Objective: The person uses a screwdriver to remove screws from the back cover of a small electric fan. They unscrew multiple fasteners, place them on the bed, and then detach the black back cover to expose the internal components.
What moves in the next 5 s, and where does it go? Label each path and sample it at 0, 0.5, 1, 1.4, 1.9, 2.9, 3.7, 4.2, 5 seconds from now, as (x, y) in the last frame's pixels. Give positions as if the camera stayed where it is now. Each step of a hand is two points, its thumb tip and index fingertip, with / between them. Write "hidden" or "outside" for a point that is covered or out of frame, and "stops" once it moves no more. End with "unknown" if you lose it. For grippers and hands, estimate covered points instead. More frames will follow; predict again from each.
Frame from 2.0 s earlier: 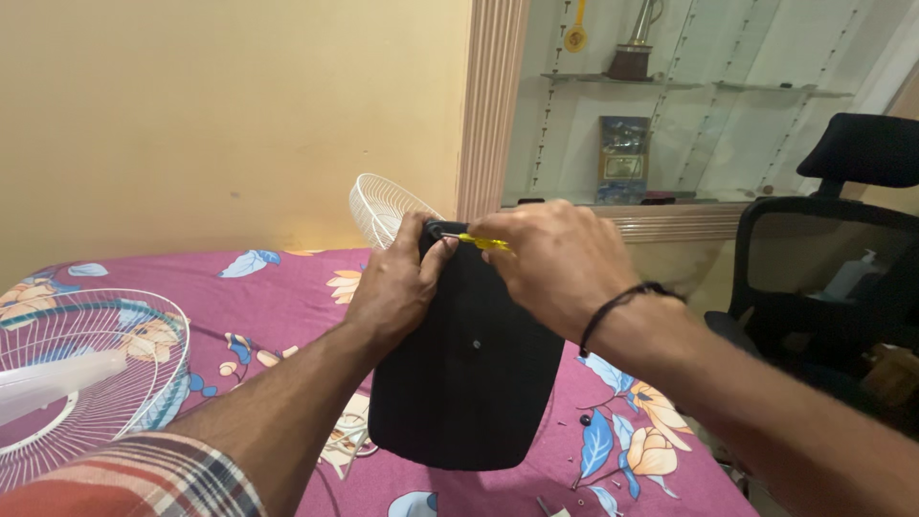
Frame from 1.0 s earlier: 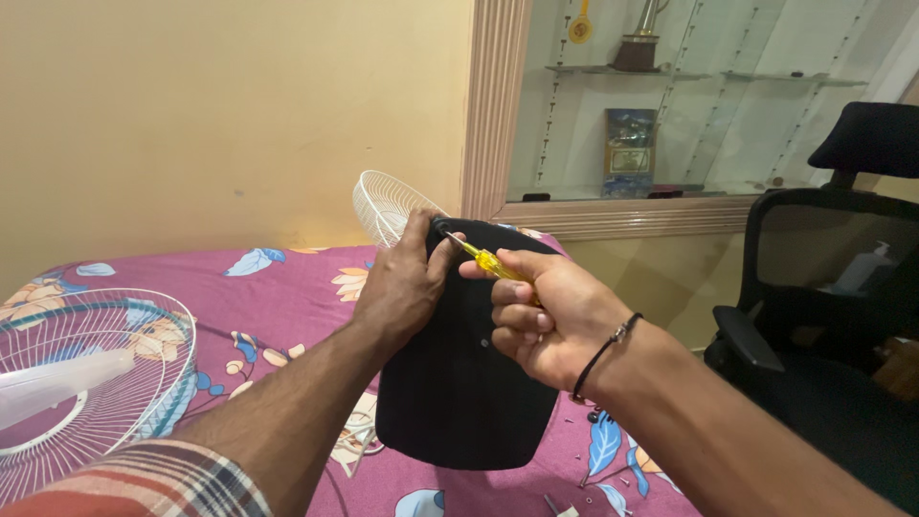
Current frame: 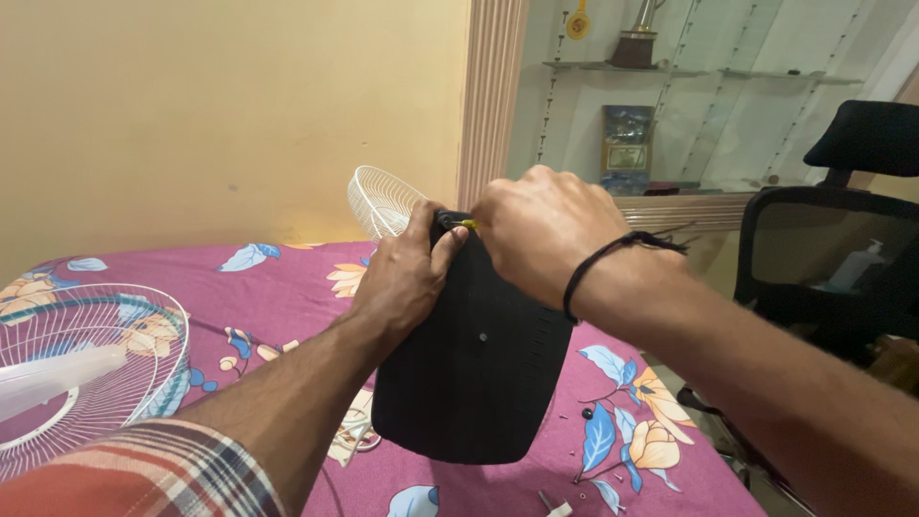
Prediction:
yellow screwdriver: (471, 224) (481, 225) (493, 248) (486, 250) (492, 234) (497, 227) (480, 244) (481, 221) (485, 226)
left hand: (463, 227)/(444, 219) (459, 227)/(439, 217) (454, 226)/(433, 213) (455, 227)/(435, 212) (458, 226)/(439, 214) (449, 225)/(426, 209) (448, 223)/(426, 207) (451, 225)/(433, 216) (453, 224)/(434, 217)
right hand: (497, 232)/(498, 236) (487, 231)/(487, 228) (507, 243)/(518, 260) (502, 244)/(496, 265) (505, 227)/(505, 247) (507, 235)/(502, 244) (499, 241)/(479, 263) (487, 214)/(491, 237) (490, 237)/(482, 222)

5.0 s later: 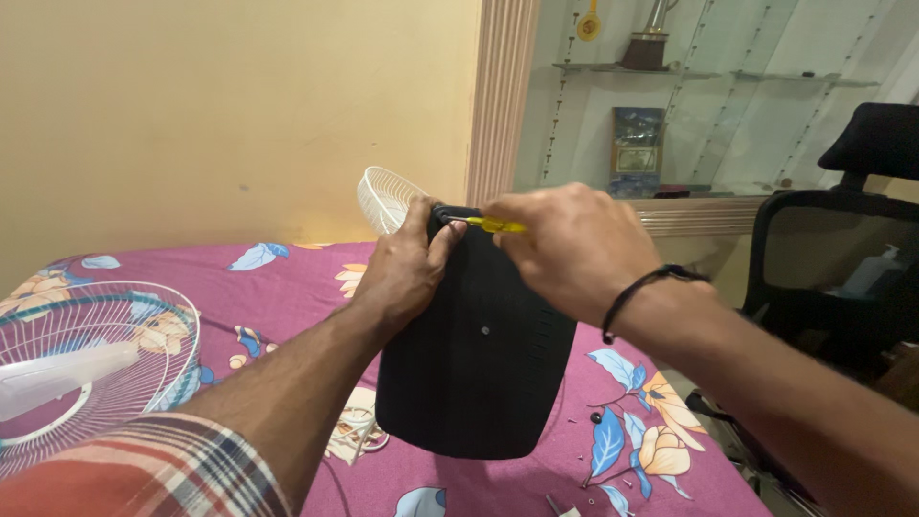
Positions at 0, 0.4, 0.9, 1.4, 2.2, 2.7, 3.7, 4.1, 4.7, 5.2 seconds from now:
yellow screwdriver: (492, 224) (497, 252) (485, 253) (482, 255) (478, 237) (476, 216) (491, 247) (490, 256) (483, 223) (466, 215)
right hand: (498, 235)/(490, 220) (513, 247)/(485, 265) (505, 250)/(475, 262) (503, 252)/(470, 270) (492, 226)/(497, 248) (484, 219)/(484, 208) (513, 238)/(479, 262) (511, 248)/(479, 272) (492, 216)/(495, 211) (508, 230)/(480, 216)

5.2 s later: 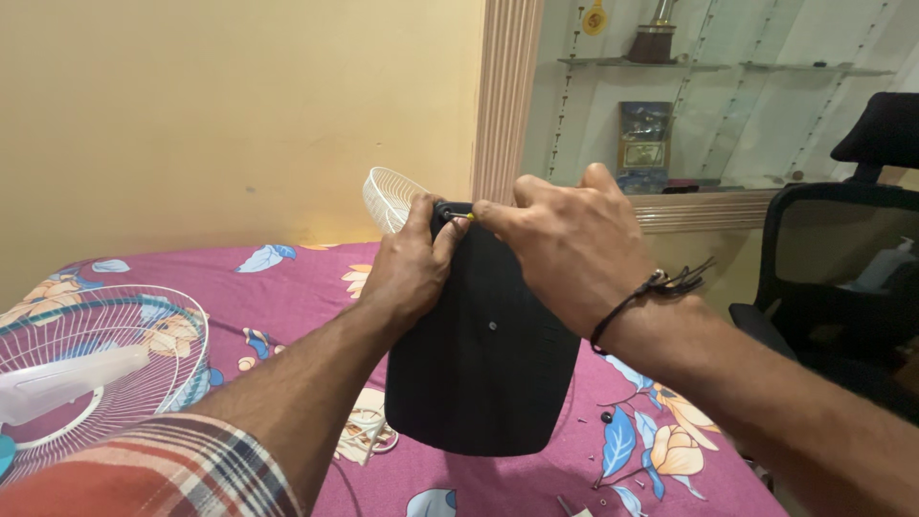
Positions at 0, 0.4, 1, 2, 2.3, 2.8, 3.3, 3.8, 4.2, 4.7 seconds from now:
yellow screwdriver: (471, 215) (510, 228) (488, 251) (479, 257) (487, 242) (482, 209) (464, 216) (511, 239) (491, 256) (494, 246)
right hand: (513, 229)/(485, 216) (527, 224)/(500, 240) (508, 246)/(475, 263) (489, 256)/(476, 277) (500, 242)/(487, 263) (497, 206)/(497, 200) (497, 230)/(477, 226) (528, 231)/(502, 253) (507, 245)/(476, 269) (506, 237)/(486, 262)

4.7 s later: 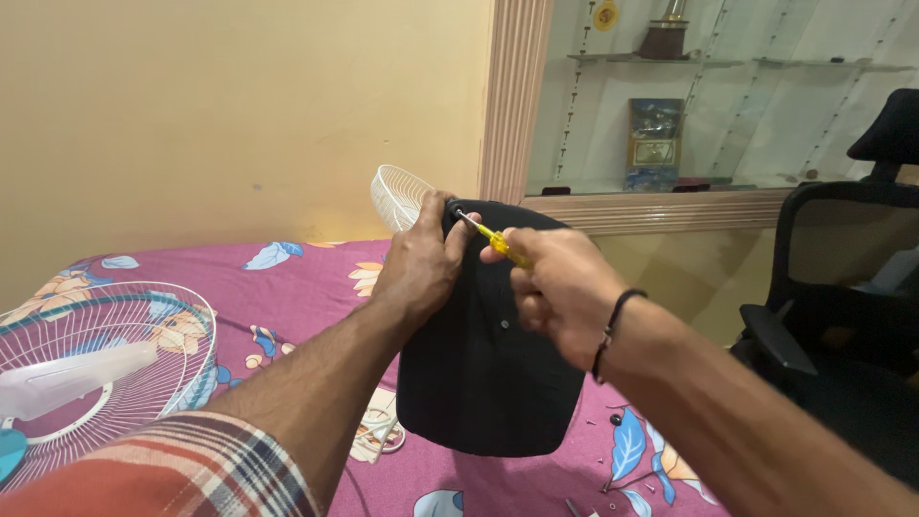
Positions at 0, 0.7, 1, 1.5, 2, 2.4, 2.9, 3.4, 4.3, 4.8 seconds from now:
yellow screwdriver: (500, 244) (481, 214) (510, 215) (517, 240) (508, 253) (505, 253) (508, 236) (495, 210) (517, 244) (511, 248)
right hand: (513, 235)/(492, 260) (486, 219)/(499, 213) (509, 222)/(506, 202) (537, 232)/(501, 254) (529, 244)/(494, 267) (520, 243)/(492, 269) (517, 224)/(509, 257) (496, 212)/(498, 199) (533, 238)/(504, 258) (528, 239)/(496, 260)

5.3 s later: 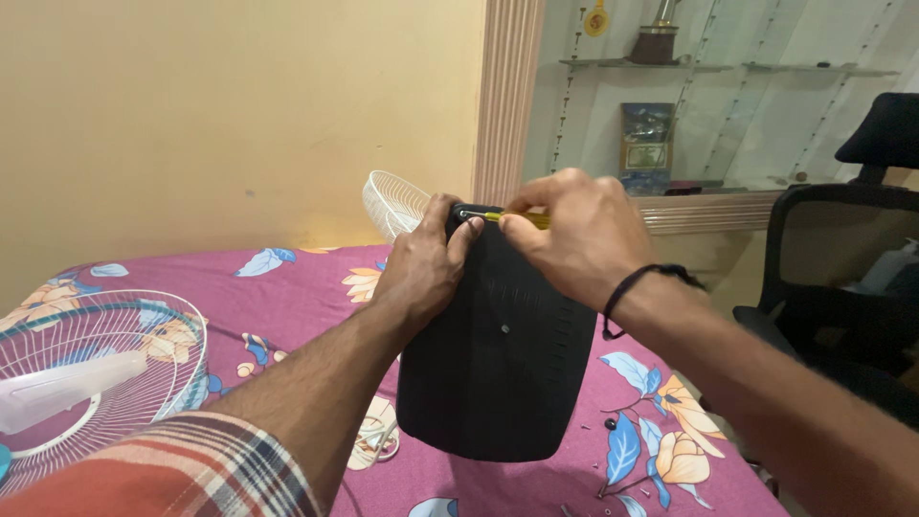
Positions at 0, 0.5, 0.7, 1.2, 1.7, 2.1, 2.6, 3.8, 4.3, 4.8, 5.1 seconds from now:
yellow screwdriver: (505, 218) (494, 216) (497, 217) (662, 300) (637, 458) (590, 491) stops
table fan with black base: (504, 329) (502, 328) (500, 328) (493, 314) (494, 312) (498, 316) (503, 314) (494, 323) (495, 324) (482, 335) (470, 376)
small black rubber foot: (459, 213) (459, 212) (456, 212) (437, 206) (431, 200) (436, 199) (434, 198) (436, 213) (438, 214) (470, 225) (483, 243)
small silver screw: (464, 214) (462, 215) (457, 215) (439, 206) (432, 202) (437, 199) (435, 199) (441, 213) (440, 212) (472, 218) (484, 237)
left hand: (477, 218)/(460, 211) (476, 217)/(461, 211) (475, 217)/(460, 208) (456, 209)/(434, 193) (450, 205)/(428, 191) (454, 206)/(430, 189) (457, 205)/(432, 188) (447, 223)/(436, 201) (454, 226)/(438, 205) (447, 233)/(428, 219) (437, 268)/(422, 247)
right hand: (509, 218)/(514, 211) (501, 206)/(482, 209) (506, 215)/(486, 202) (660, 314)/(656, 308) (640, 474)/(643, 472) (596, 509)/(592, 498) (598, 421)/(593, 419) (445, 223)/(447, 204) (443, 221)/(453, 213) (476, 222)/(480, 217) (488, 243)/(488, 234)

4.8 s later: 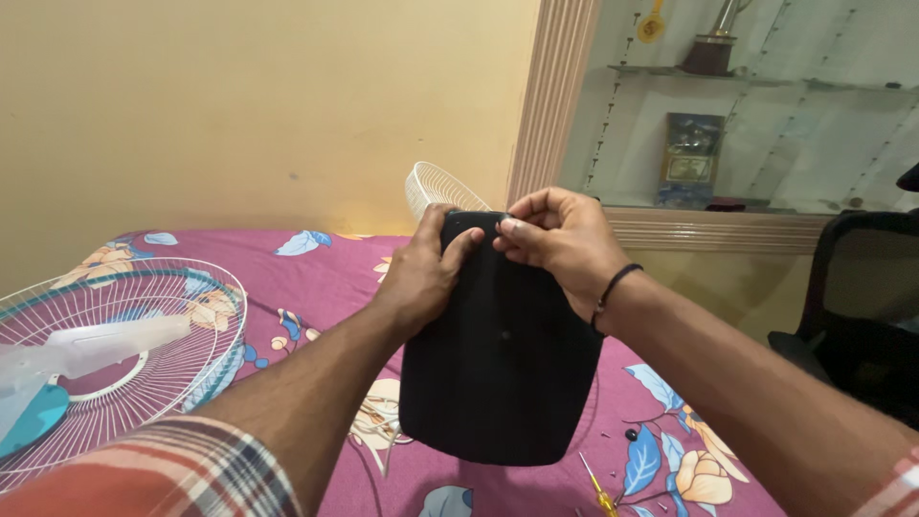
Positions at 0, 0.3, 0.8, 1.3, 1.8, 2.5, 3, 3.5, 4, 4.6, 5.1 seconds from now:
table fan with black base: (505, 335) (490, 370) (483, 433) (492, 447) (492, 433) (489, 449) stops
small black rubber foot: (501, 225) (513, 244) (521, 321) (565, 357) (571, 347) (551, 310) (527, 302) (526, 302) (487, 293) (303, 292) (265, 316)
small silver screw: (504, 218) (515, 238) hidden hidden hidden (547, 299) (518, 305) (514, 303) (474, 293) (284, 293) hidden
left hand: (478, 231)/(461, 217) (467, 265)/(452, 244) (465, 363)/(450, 327) (466, 374)/(434, 360) (460, 365)/(436, 356) (517, 323)/(523, 288) (504, 315)/(505, 294) (501, 308)/(501, 296) (457, 307)/(462, 301) (261, 297)/(264, 306) (126, 291)/(155, 329)
right hand: (507, 223)/(512, 219) (518, 245)/(518, 235) (524, 325)/(518, 319) (575, 359)/(568, 351) (580, 346)/(574, 340) (570, 309)/(558, 309) (550, 298)/(532, 300) (545, 307)/(537, 300) (502, 298)/(498, 294) (317, 291)/(308, 295) (277, 303)/(262, 313)

